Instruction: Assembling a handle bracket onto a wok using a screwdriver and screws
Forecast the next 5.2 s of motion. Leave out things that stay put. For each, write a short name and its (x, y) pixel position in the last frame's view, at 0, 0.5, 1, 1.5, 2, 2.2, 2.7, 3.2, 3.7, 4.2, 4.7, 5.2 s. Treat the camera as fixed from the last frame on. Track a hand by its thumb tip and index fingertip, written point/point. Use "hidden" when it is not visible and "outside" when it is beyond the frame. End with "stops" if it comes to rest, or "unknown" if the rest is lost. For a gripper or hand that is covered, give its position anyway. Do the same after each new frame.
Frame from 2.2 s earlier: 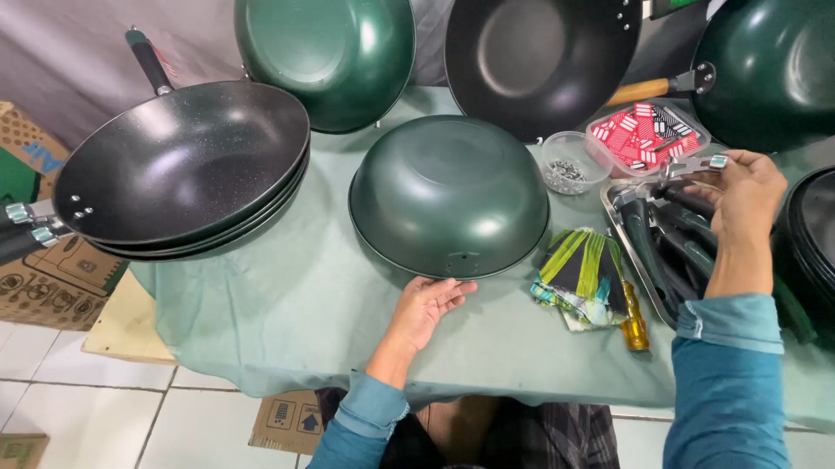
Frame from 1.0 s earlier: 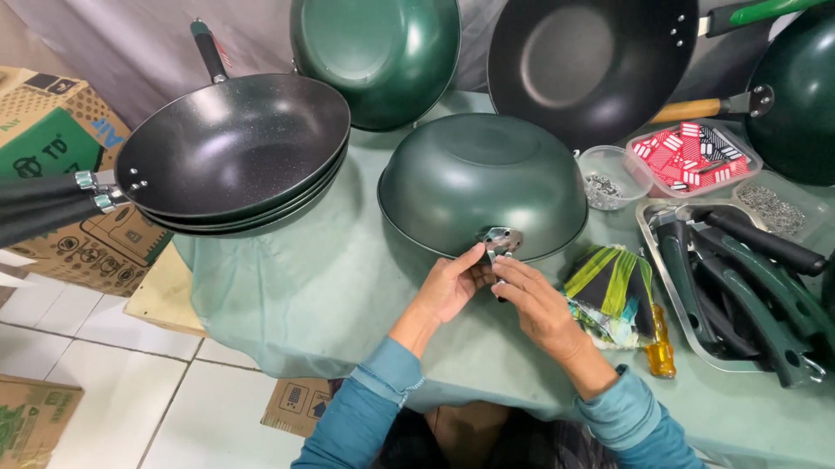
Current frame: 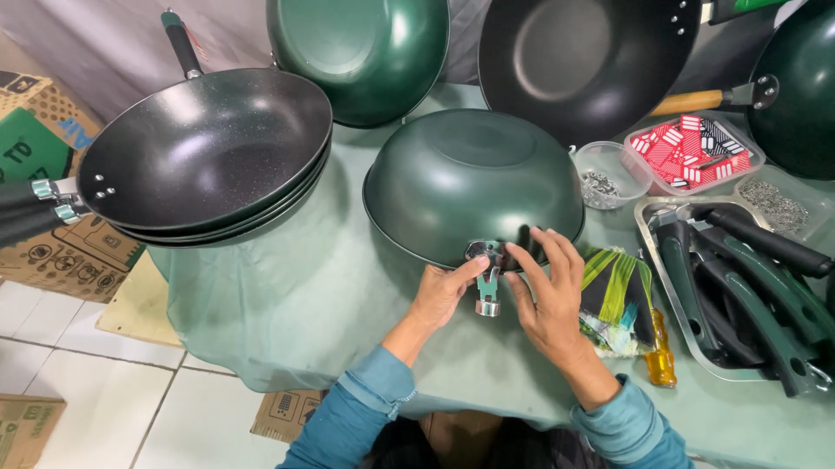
dark green wok without handle: (474, 190) (473, 191) (472, 190) (473, 190) (473, 191) (469, 192) (468, 185) (462, 187) (463, 183) (463, 184) (457, 186) (451, 187)
chrome handle bracket: (487, 272) (487, 273) (485, 275) (486, 274) (485, 274) (480, 276) (474, 267) (470, 266) (474, 262) (471, 261) (466, 261) (458, 263)
left hand: (490, 261)/(485, 245) (488, 261)/(483, 249) (492, 262)/(487, 249) (495, 265)/(491, 251) (489, 265)/(484, 252) (477, 261)/(482, 261) (478, 264)/(472, 260) (478, 264)/(470, 261) (472, 251)/(468, 269) (466, 257)/(461, 258) (475, 256)/(468, 253) (470, 253)/(464, 248)
right hand: (514, 268)/(511, 244) (506, 260)/(503, 240) (503, 262)/(503, 240) (504, 263)/(506, 241) (594, 230)/(591, 213) (646, 202)/(642, 186) (601, 181)/(612, 174) (603, 176)/(605, 175) (565, 244)/(564, 238) (490, 256)/(483, 247) (480, 235)/(472, 231) (472, 239)/(461, 237)

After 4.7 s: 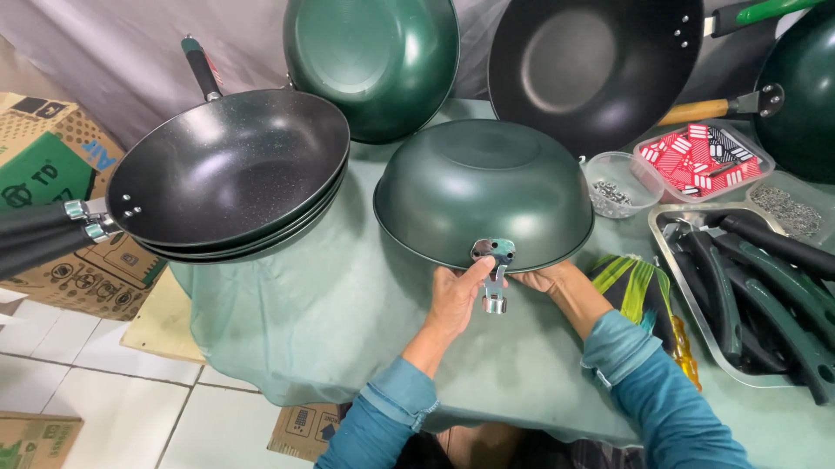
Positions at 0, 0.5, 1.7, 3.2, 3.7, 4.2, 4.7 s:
chrome handle bracket: (494, 272) (488, 274) (484, 273) (466, 272) (467, 276) stops
left hand: (504, 267)/(497, 264) (500, 263)/(494, 259) (492, 269)/(485, 267) (464, 266)/(464, 269) (465, 263)/(448, 299) (463, 274)/(463, 276) (467, 267)/(451, 303)
right hand: (501, 246)/(493, 242) (493, 250)/(482, 248) (542, 341)/(530, 334) (583, 238)/(572, 238) (614, 198)/(614, 199) (602, 214)/(598, 213) (609, 212)/(611, 217)

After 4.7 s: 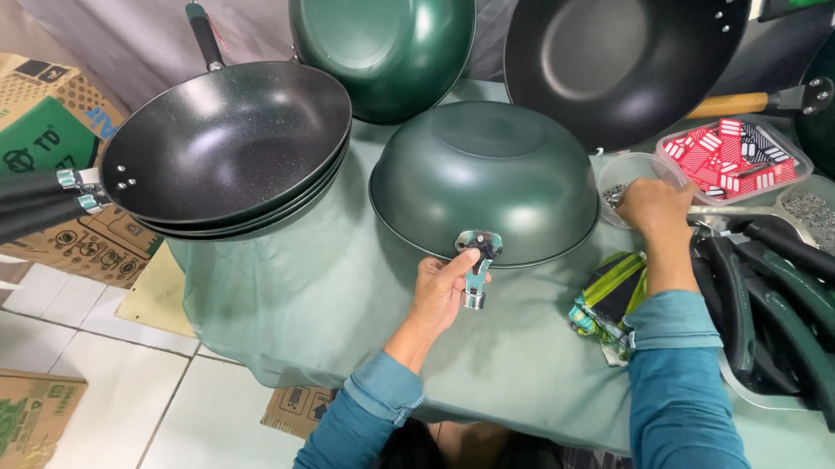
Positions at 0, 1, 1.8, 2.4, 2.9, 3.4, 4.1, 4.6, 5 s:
left hand: (476, 253)/(457, 289) (479, 259)/(477, 252) (485, 257)/(483, 248) (482, 258)/(480, 251) (483, 259)/(481, 252) (484, 259)/(480, 252) (483, 260)/(481, 254) (478, 252)/(480, 271) (478, 260)/(475, 261)
right hand: (631, 204)/(632, 210) (482, 232)/(479, 236) (480, 241)/(477, 241) (508, 232)/(497, 245) (519, 228)/(483, 235) (519, 228)/(494, 244) (519, 230)/(487, 244) (637, 191)/(627, 187) (623, 208)/(605, 200)

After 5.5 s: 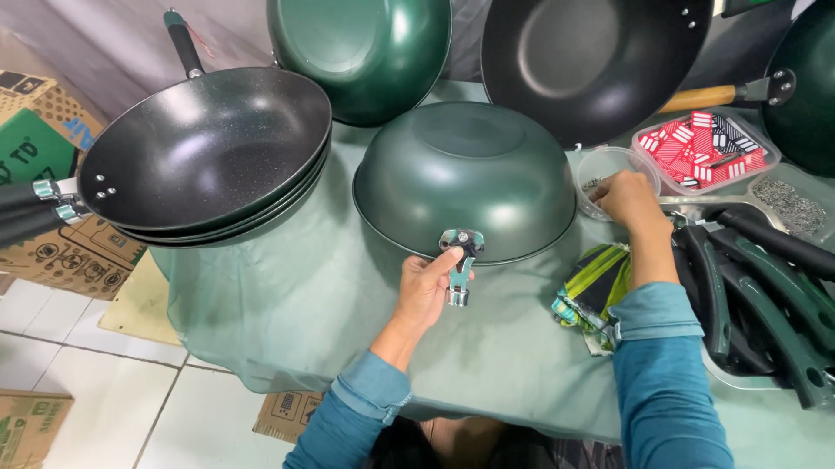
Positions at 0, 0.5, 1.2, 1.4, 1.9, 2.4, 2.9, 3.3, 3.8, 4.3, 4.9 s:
small silver screw: hidden (610, 146) (488, 282) hidden hidden hidden hidden hidden hidden hidden hidden
left hand: (463, 256)/(460, 261) (460, 250)/(441, 285) (467, 254)/(464, 250) (462, 255)/(459, 250) (472, 252)/(466, 244) (475, 248)/(469, 245) (471, 250)/(465, 241) (473, 251)/(467, 244) (464, 252)/(461, 249) (465, 248)/(464, 269) (467, 248)/(468, 266)
right hand: (601, 205)/(589, 199) (616, 148)/(617, 134) (497, 287)/(490, 276) (494, 263)/(491, 248) (479, 252)/(481, 237) (478, 249)/(480, 234) (481, 252)/(480, 233) (504, 267)/(499, 244) (577, 273)/(545, 277) (635, 177)/(614, 175) (611, 180)/(622, 170)

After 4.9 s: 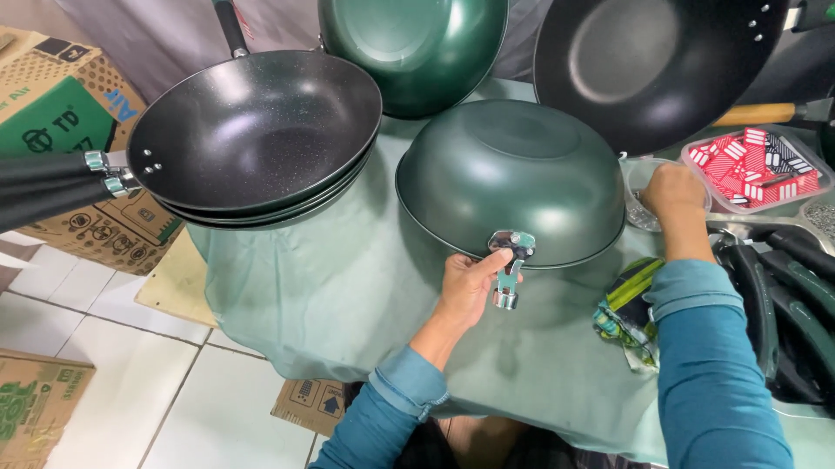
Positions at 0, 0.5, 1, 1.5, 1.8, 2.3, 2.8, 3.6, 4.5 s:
small silver nut: hidden (637, 165) (519, 249) stops
left hand: (511, 253)/(509, 272) (510, 254)/(508, 272) (514, 260)/(507, 253) (504, 259)/(499, 252) stops
right hand: (652, 192)/(664, 181) (637, 170)/(646, 167) (526, 256)/(520, 249) (522, 252)/(518, 247) (526, 252)/(521, 248) (520, 252)/(523, 250) (521, 253)/(522, 251) (521, 254)/(521, 253) (543, 251)/(533, 244)

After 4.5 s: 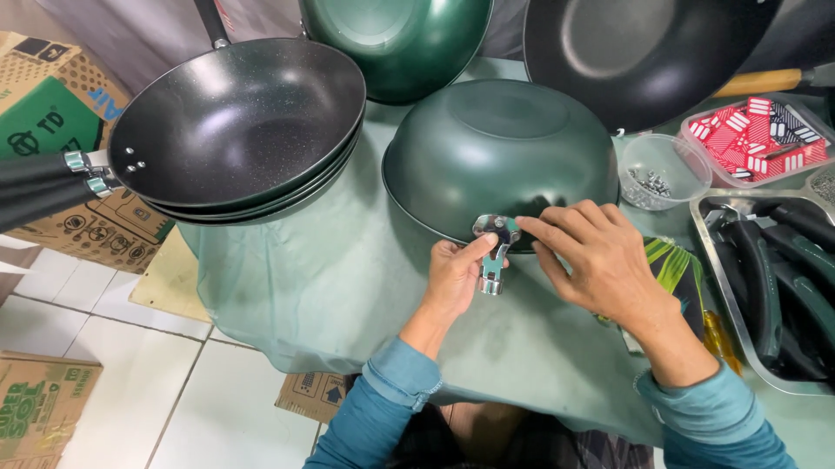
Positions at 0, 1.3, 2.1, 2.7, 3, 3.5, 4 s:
left hand: (500, 249)/(495, 238) (503, 241)/(470, 275) (481, 239)/(480, 245) (472, 237)/(470, 228) (486, 237)/(478, 226) (486, 236)/(481, 227) (488, 243)/(482, 238)
right hand: (537, 237)/(526, 231) (672, 175)/(656, 166) (646, 175)/(646, 172) (566, 283)/(566, 269) (514, 248)/(509, 240) (507, 221)/(501, 221) (505, 232)/(499, 232)

